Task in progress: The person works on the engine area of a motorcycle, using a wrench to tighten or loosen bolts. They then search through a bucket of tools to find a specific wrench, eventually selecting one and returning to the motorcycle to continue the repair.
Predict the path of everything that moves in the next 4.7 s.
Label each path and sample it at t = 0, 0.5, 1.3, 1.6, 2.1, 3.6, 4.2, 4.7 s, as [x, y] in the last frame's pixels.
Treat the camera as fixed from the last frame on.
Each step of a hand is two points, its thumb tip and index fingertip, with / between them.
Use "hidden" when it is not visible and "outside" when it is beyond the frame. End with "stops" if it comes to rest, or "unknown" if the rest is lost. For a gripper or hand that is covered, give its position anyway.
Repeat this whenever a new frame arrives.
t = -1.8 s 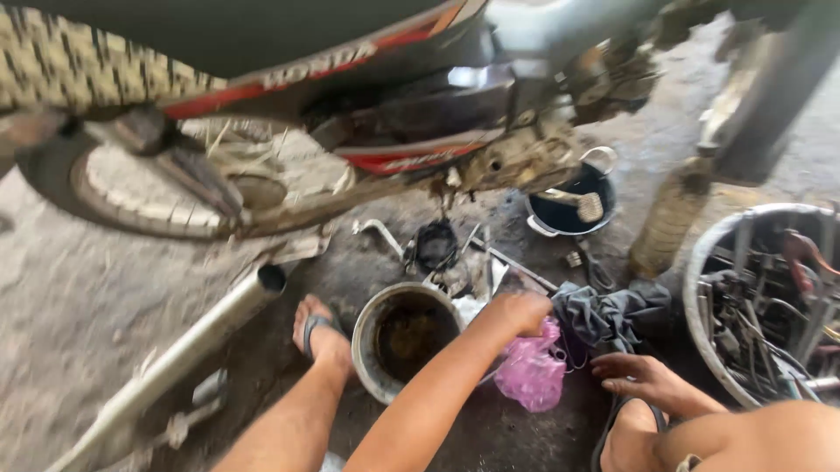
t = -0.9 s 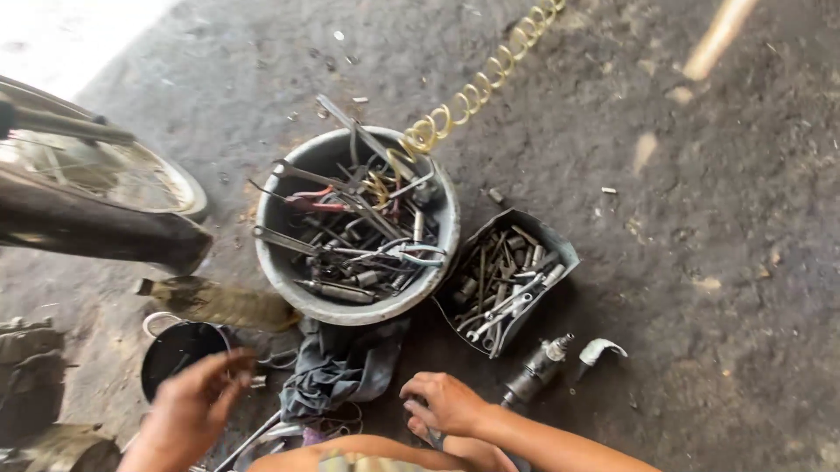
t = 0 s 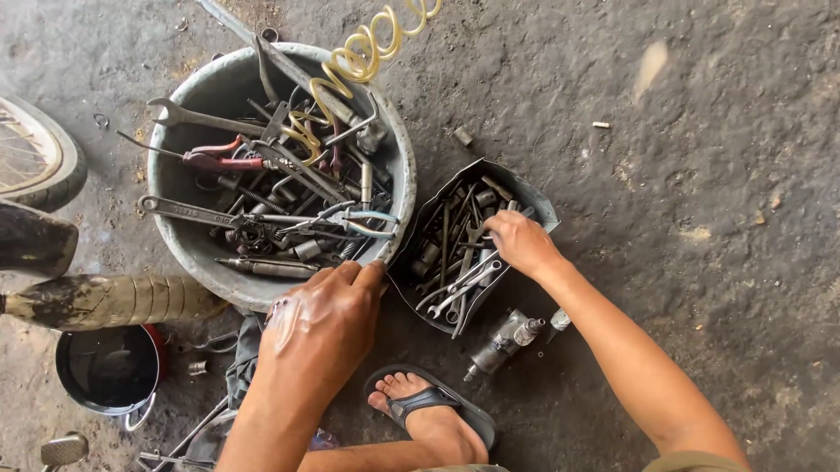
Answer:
left hand: [369, 290]/[370, 275] [350, 284]/[356, 271] [310, 297]/[313, 291] [217, 357]/[225, 350] outside outside outside outside
right hand: [491, 233]/[490, 227] [491, 247]/[487, 240] [481, 276]/[474, 263] [518, 223]/[496, 202] outside outside outside outside

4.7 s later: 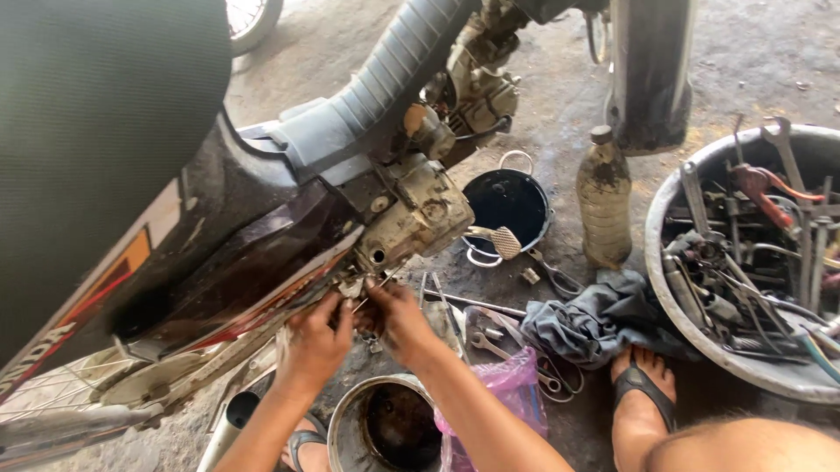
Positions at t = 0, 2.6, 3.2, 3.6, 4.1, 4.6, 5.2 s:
silver combination wrench: [371, 291] [821, 145] [370, 314] [374, 298] [392, 270] hidden hidden
left hand: [349, 306]/[345, 302] [444, 383]/[448, 357] [380, 316]/[379, 343] [371, 309]/[361, 316] [373, 285]/[365, 291] [430, 263]/[386, 296] [417, 283]/[386, 306]
right hand: [372, 280]/[362, 293] [819, 191]/[830, 155] [400, 284]/[392, 288] [403, 274]/[396, 286] [407, 261]/[388, 271] [388, 267]/[362, 278] [373, 268]/[359, 288]

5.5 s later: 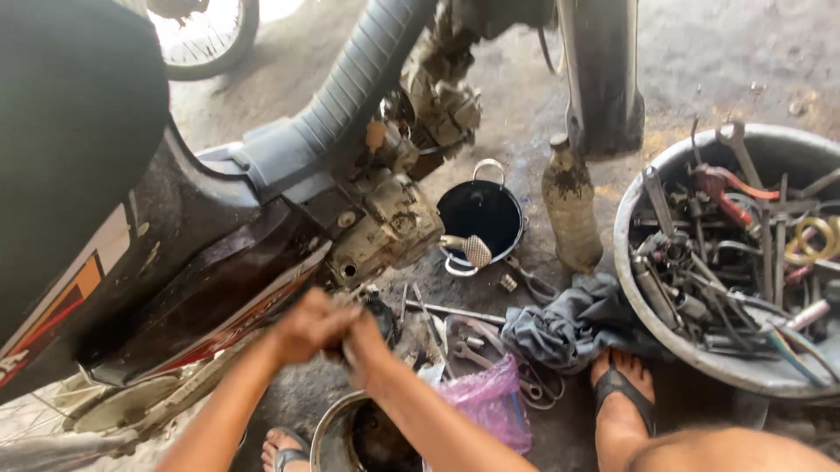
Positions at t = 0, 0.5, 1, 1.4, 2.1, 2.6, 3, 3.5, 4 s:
pink plastic bag: [488, 406] [488, 406] [488, 406] [489, 464] [532, 459] stops
silver combination wrench: hidden hidden [457, 312] [450, 428] [504, 424] [545, 420] stops
red-handled screwdriver: hidden hidden hidden outside outside outside outside outside [396, 288]
left hand: [358, 310]/[345, 340] [400, 299]/[404, 307] [386, 268]/[393, 272] [382, 273]/[394, 276] [407, 329]/[419, 342] [413, 345]/[421, 353] [444, 424]/[454, 409] [408, 415]/[413, 405] [388, 375]/[397, 359]
right hand: [346, 312]/[335, 318] [391, 323]/[387, 333] [459, 333]/[468, 329] [470, 453]/[470, 449] [517, 394]/[521, 391] outside [492, 408]/[494, 407] [441, 419]/[453, 407] [443, 263]/[447, 259]

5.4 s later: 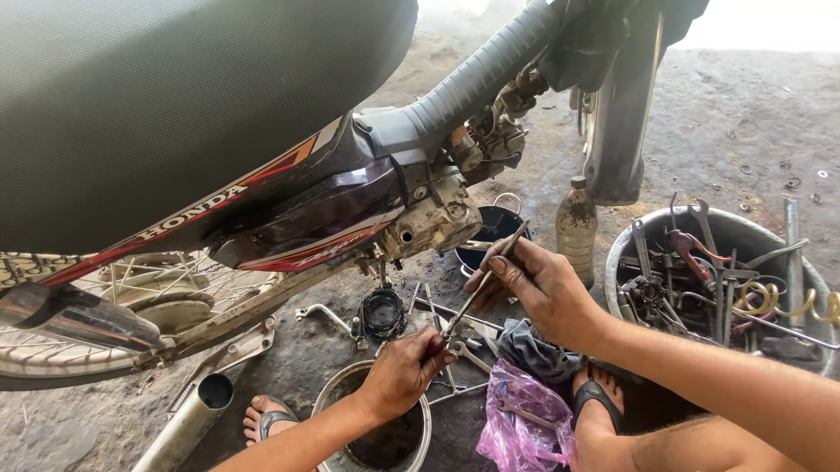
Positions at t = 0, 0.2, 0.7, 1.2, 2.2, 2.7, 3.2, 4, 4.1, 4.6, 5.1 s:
red-handled screwdriver: [455, 321] [460, 320] [453, 313] [504, 295] [447, 316] [450, 317] [450, 315] stops
left hand: [455, 356]/[434, 352] [457, 353]/[436, 351] [458, 326]/[445, 335] [463, 333]/[446, 319] [434, 271]/[426, 257] [435, 272]/[425, 256] [433, 270]/[426, 257] [429, 263]/[430, 260] [426, 255]/[426, 255] [427, 263]/[436, 262] [430, 262]/[441, 261]
right hand: [496, 265]/[485, 268] [496, 267]/[486, 270] [479, 258]/[473, 259] [493, 317]/[497, 313] [470, 346]/[464, 328] [474, 343]/[467, 326] [471, 337]/[464, 325] [470, 332]/[466, 319] [470, 331]/[462, 323] [470, 333]/[468, 318] [473, 333]/[473, 312]

